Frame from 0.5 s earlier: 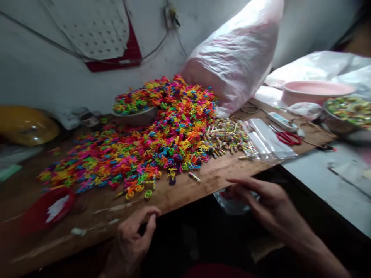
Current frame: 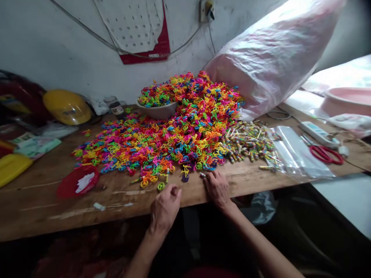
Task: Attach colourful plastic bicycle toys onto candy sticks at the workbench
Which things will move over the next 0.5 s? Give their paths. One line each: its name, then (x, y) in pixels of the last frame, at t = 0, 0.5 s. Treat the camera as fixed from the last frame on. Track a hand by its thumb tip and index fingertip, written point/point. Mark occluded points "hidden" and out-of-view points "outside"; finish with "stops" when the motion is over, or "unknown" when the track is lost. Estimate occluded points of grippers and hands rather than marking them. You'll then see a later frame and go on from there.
left hand: (179, 190)/(178, 189) (186, 175)/(182, 167)

